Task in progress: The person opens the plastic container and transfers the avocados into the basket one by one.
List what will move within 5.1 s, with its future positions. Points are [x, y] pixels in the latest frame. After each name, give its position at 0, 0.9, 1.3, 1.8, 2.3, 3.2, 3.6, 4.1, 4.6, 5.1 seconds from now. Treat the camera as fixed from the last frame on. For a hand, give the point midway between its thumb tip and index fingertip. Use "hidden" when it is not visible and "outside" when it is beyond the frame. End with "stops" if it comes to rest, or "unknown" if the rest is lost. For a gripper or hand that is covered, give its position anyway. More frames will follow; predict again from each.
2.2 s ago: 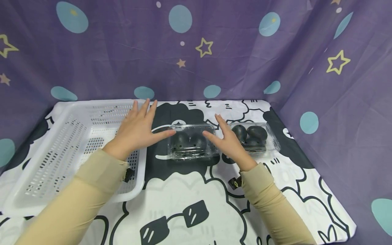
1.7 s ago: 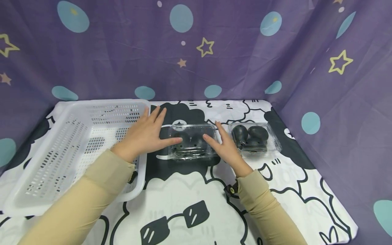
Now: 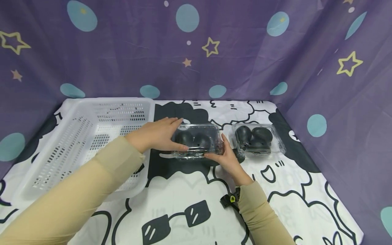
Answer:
left hand: [181, 133] [187, 143] [186, 143] [187, 143] [186, 142] [183, 141] [181, 138] [178, 134] [177, 126] [173, 114]

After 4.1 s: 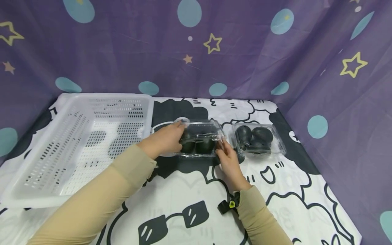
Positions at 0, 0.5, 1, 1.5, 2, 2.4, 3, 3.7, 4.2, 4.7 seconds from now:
left hand: [178, 133] [176, 125] [172, 112] [170, 107] [171, 108] [171, 114] [174, 118] [176, 117] [181, 121] [186, 126]

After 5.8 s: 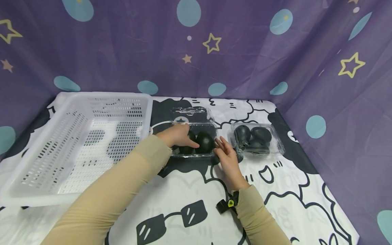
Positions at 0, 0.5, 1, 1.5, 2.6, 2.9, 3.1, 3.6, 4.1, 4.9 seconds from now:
dark green avocado: [187, 142] [187, 142] [188, 141] [189, 140] [193, 130] [194, 124] [194, 120] [189, 112] [177, 107] [156, 103]
left hand: [189, 137] [190, 137] [188, 137] [189, 134] [194, 123] [195, 119] [195, 115] [190, 106] [177, 100] [155, 94]

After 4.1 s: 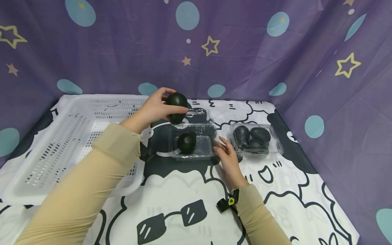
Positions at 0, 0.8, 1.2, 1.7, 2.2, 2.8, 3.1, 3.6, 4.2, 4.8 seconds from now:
dark green avocado: [176, 108] [156, 104] [149, 104] [140, 107] [132, 116] [131, 124] [131, 126] [131, 129] [132, 133] [132, 133]
left hand: [176, 101] [155, 95] [148, 94] [138, 97] [130, 106] [129, 116] [129, 118] [129, 121] stops

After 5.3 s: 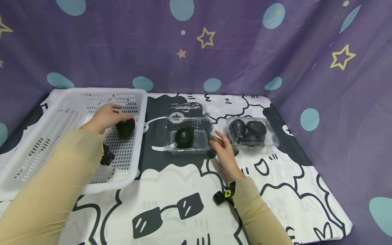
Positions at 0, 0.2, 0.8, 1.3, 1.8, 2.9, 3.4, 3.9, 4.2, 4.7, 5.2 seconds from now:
left hand: [122, 110] [124, 106] [129, 96] [144, 89] [158, 90] [177, 105] [181, 116] [184, 124] [184, 126] [185, 130] [185, 131]

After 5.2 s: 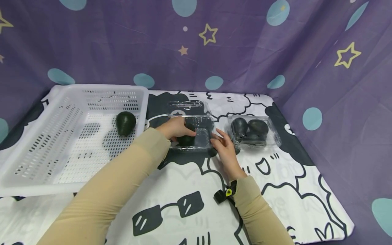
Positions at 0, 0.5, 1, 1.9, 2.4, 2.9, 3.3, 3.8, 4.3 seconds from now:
dark green avocado: [186, 135] [187, 134] [191, 128] [192, 114] [187, 105] [173, 99] [162, 95] [146, 94] [131, 98]
left hand: [186, 129] [187, 127] [190, 121] [191, 106] [186, 98] [172, 92] [161, 87] [145, 84] [129, 88]

